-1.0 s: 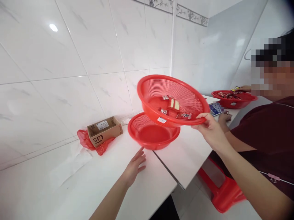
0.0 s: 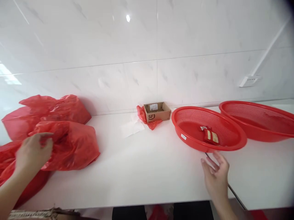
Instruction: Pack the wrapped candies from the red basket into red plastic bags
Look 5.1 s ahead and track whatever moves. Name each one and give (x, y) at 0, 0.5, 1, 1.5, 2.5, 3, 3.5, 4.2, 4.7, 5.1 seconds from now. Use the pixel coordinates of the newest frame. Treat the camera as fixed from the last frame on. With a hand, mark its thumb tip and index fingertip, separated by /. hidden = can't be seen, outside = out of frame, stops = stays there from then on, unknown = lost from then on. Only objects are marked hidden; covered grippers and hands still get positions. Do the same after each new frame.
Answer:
small red plastic bag: hidden hidden (68, 89) (154, 152) (158, 161) (157, 178) (152, 162) (146, 160) (156, 161) (153, 163)
red bag stuffed with plastic bags: (69, 145) (71, 144) (85, 129) stops
right hand: (201, 160)/(213, 152) (176, 171)/(177, 165) (176, 171)/(176, 166) (160, 148)/(159, 143) (175, 156)/(171, 164) (180, 156)/(175, 161) (189, 150)/(180, 146) (168, 167)/(155, 151) (167, 176)/(153, 153) (184, 158)/(177, 142)

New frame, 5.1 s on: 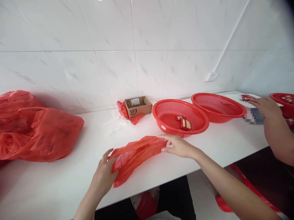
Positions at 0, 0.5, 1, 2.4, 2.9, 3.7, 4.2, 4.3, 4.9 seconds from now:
small red plastic bag: (137, 156) (151, 174) (153, 171) (147, 163) (140, 167) (145, 165) stops
handful of red and gold wrapped candies: (185, 123) (185, 123) (185, 121) (148, 154) stops
small red wrapped candy: hidden (174, 141) (174, 141) (175, 127) (131, 168) stops
long red wrapped candy: hidden (187, 142) (187, 142) (187, 142) (187, 142) (183, 143) (182, 143) (182, 143) (156, 141)
left hand: (114, 167)/(120, 157) (125, 166)/(130, 160) (129, 166)/(129, 152) (119, 174)/(116, 159) (122, 168)/(119, 155) (124, 181)/(124, 166) (122, 182)/(119, 164) (122, 180)/(119, 162) (122, 176)/(116, 160)
right hand: (164, 146)/(158, 133) (179, 133)/(173, 122) (184, 122)/(180, 120) (178, 130)/(175, 128) (139, 154)/(133, 145) (180, 138)/(176, 130) (180, 143)/(178, 139) (182, 147)/(177, 141) (157, 147)/(158, 141)

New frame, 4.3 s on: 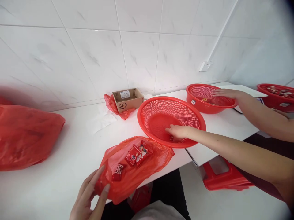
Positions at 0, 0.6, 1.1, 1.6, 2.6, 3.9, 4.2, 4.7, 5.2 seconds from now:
small red plastic bag: (134, 166) (133, 168) (131, 167) (130, 166) (93, 163) (87, 152) (83, 147) (102, 146) (100, 148)
long red wrapped candy: (174, 137) (146, 139) (125, 166) (125, 166) hidden hidden hidden hidden hidden
left hand: (107, 186)/(104, 166) (105, 184)/(98, 165) (101, 188)/(94, 168) (102, 176)/(90, 160) outside/(4, 96) (77, 102)/(87, 117) (76, 102)/(86, 117) (79, 126)/(85, 118) (81, 138)/(95, 126)
right hand: (174, 142)/(170, 136) (146, 147)/(147, 140) (160, 142)/(156, 134) (171, 147)/(166, 141) (144, 92)/(138, 85) (93, 108)/(85, 103) (83, 111)/(75, 104) (91, 112)/(83, 109) (117, 107)/(121, 111)

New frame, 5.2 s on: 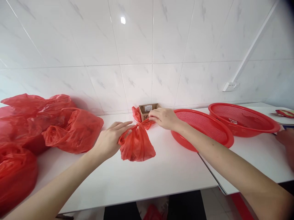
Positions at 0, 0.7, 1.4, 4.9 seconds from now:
small red plastic bag: (137, 145) (145, 159) (143, 141) hidden
left hand: (127, 134)/(135, 128) (147, 134)/(147, 144) (140, 136)/(140, 138) (95, 177)/(64, 183)
right hand: (150, 117)/(152, 120) (133, 122)/(134, 125) (147, 134)/(144, 131) unknown

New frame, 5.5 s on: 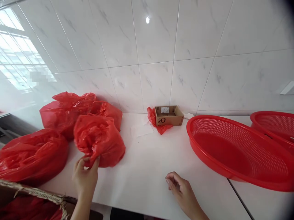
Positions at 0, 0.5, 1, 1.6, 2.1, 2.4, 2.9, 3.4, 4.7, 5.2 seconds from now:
red bag stuffed with plastic bags: (99, 141) (127, 108) (115, 114) stops
red bag stuffed with plastic bags: (108, 114) (108, 114) (130, 130) (150, 146) (154, 147) (150, 145) (133, 137) (147, 130) (128, 123) (136, 117)
left hand: (99, 154)/(93, 157) (120, 119)/(113, 111) unknown
right hand: (167, 178)/(168, 184) (168, 177)/(168, 183) (168, 177)/(168, 183) (174, 175)/(175, 165) (176, 172)/(179, 160) (174, 173)/(176, 161) (144, 163)/(148, 146) (144, 149)/(159, 135) (131, 142)/(135, 140) (134, 141)/(134, 142)

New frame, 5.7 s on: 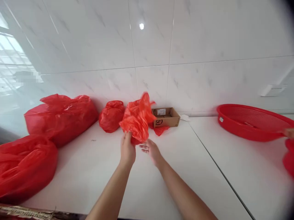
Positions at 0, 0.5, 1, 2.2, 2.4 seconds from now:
small red plastic bag: (138, 122) (149, 134) (163, 148) (155, 142) (163, 149)
left hand: (129, 128)/(133, 130) (133, 134)/(137, 135) (149, 141)/(153, 145) (136, 141)/(132, 139) (139, 144)/(139, 140)
right hand: (147, 137)/(140, 140) (191, 135)/(189, 137) (168, 147)/(167, 151) (173, 149)/(174, 153) (185, 155)/(183, 151)

